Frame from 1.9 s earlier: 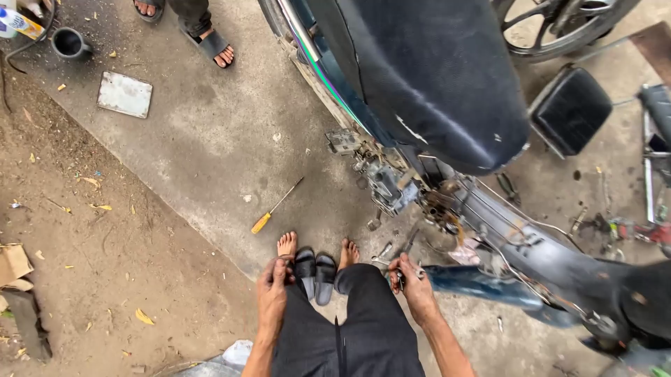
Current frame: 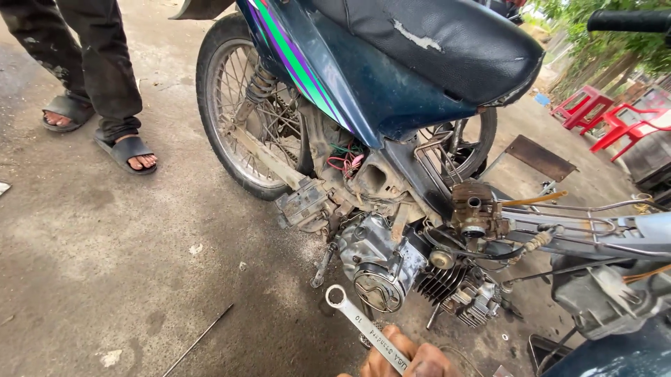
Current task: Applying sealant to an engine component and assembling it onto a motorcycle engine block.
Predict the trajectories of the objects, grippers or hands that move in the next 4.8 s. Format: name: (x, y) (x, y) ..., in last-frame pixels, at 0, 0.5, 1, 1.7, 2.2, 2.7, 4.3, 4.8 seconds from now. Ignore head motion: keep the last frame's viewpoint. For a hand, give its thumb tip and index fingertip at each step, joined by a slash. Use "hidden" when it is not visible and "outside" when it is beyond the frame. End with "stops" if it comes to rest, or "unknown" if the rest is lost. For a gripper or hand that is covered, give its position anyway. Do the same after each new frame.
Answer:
silver combination wrench: hidden (428, 306) outside (291, 359) (289, 352) stops
white sealant tube: hidden hidden outside outside outside outside hidden (391, 318)
cigarette: hidden hidden hidden hidden hidden (291, 343) (273, 325) (273, 325)
clear lighter with pink top: hidden (359, 362) (228, 319) stops

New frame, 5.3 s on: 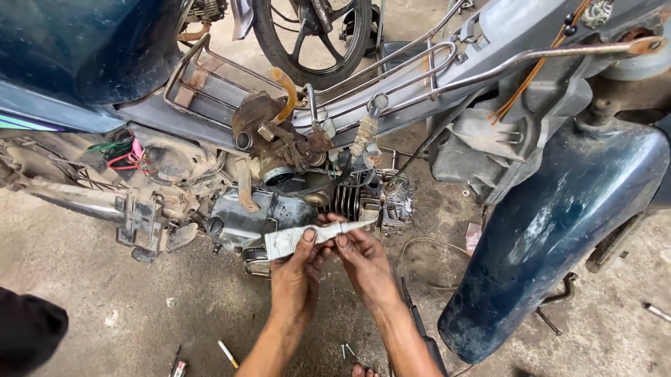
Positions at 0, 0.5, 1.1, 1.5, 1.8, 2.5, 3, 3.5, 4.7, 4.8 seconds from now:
white sealant tube: (309, 237) (309, 244) (318, 240) (312, 239) (313, 224) (337, 209) (340, 213) (325, 247) (312, 276) (312, 276)
left hand: (310, 241)/(310, 232) (313, 242)/(308, 231) (326, 239)/(326, 231) (323, 236)/(325, 231) (346, 216)/(329, 199) (378, 189)/(373, 183) (373, 194)/(370, 186) (353, 226)/(349, 213) (313, 257)/(311, 245) (312, 258)/(310, 246)
right hand: (339, 243)/(334, 219) (365, 238)/(360, 216) (392, 221)/(399, 197) (397, 223)/(404, 198) (401, 207)/(407, 188) (392, 193)/(388, 167) (390, 189)/(385, 166) (384, 187)/(379, 173) (381, 188)/(380, 179) (381, 187)/(377, 180)

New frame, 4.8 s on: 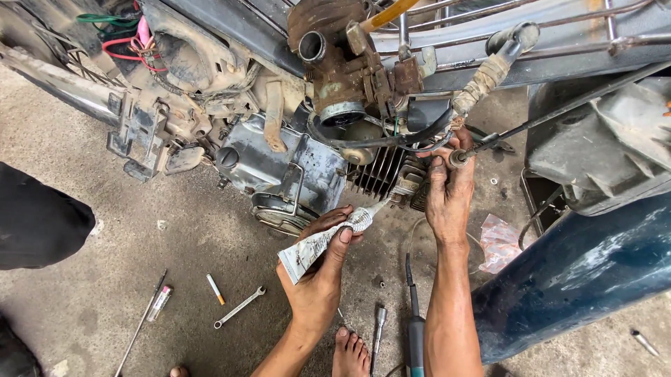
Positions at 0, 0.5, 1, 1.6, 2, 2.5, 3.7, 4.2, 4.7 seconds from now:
white sealant tube: (323, 241) (316, 240) (313, 240) (336, 236) (341, 222) (360, 199) (357, 201) (315, 232) (314, 234)
left hand: (348, 235)/(347, 220) (340, 232)/(342, 219) (338, 231)/(338, 218) (359, 229)/(360, 215) (363, 218)/(359, 201) (379, 206)/(375, 193) (376, 209)/(370, 197) (333, 229)/(335, 223) (329, 229)/(331, 220)
right hand: (439, 162)/(433, 152) (446, 171)/(462, 143) (443, 182)/(449, 164) (455, 182)/(475, 159) (442, 182)/(452, 161) (450, 183)/(465, 163) (449, 179)/(459, 156) (469, 154)/(465, 139) (444, 156)/(441, 138)

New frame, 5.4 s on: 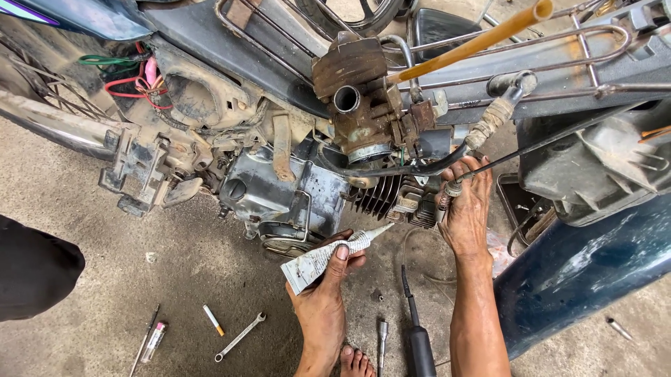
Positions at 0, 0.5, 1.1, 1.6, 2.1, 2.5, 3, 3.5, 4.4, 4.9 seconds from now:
left hand: (344, 250)/(340, 244) (343, 251)/(338, 245) (343, 251)/(337, 243) (339, 252)/(325, 238) (338, 251)/(329, 241) (337, 253)/(330, 242) (338, 252)/(332, 242) (336, 251)/(318, 236) (335, 254)/(315, 237) (332, 251)/(328, 239)
right hand: (449, 188)/(448, 169) (447, 197)/(457, 170) (446, 202)/(449, 175) (449, 192)/(463, 156) (436, 192)/(447, 152) (435, 182)/(423, 163) (439, 185)/(445, 178) (447, 196)/(444, 170) (433, 204)/(429, 176) (439, 175)/(426, 162)

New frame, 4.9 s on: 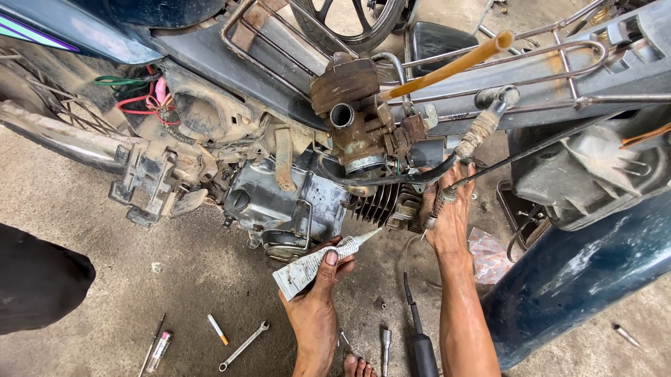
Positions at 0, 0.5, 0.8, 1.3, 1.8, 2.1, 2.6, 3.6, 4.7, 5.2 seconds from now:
white sealant tube: (317, 264) (318, 265) (317, 266) (315, 265) (311, 267) (305, 274) (324, 338) (304, 323) (299, 293) (299, 293)
left hand: (332, 256)/(328, 245) (334, 257)/(326, 248) (333, 258)/(322, 247) (330, 257)/(320, 247) (326, 258)/(301, 239) (320, 269)/(284, 247) (329, 335)/(331, 330) (296, 328)/(309, 323) (363, 329)/(368, 319) (372, 280)/(367, 258)
right hand: (435, 182)/(422, 169) (431, 191)/(418, 179) (430, 209)/(430, 187) (444, 205)/(444, 174) (442, 208)/(437, 177) (444, 220)/(430, 190) (400, 327)/(394, 311) (510, 360)/(486, 343) outside/(543, 361) unknown

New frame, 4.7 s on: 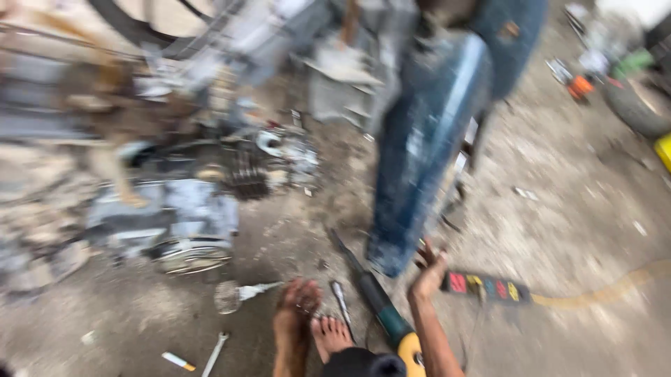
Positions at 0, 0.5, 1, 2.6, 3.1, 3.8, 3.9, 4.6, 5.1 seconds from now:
rusty carburetor with yellow hose: (121, 103) (121, 103) (139, 114) (261, 41) (263, 45) (307, 106) (310, 105) (302, 110) (307, 110)
left hand: (295, 292)/(298, 282) (200, 244)/(194, 228) (75, 153)/(86, 56) (221, 15)/(240, 15) (242, 28)/(257, 24) outside outside/(14, 15) (54, 319)/(71, 299) (203, 257)/(207, 247)

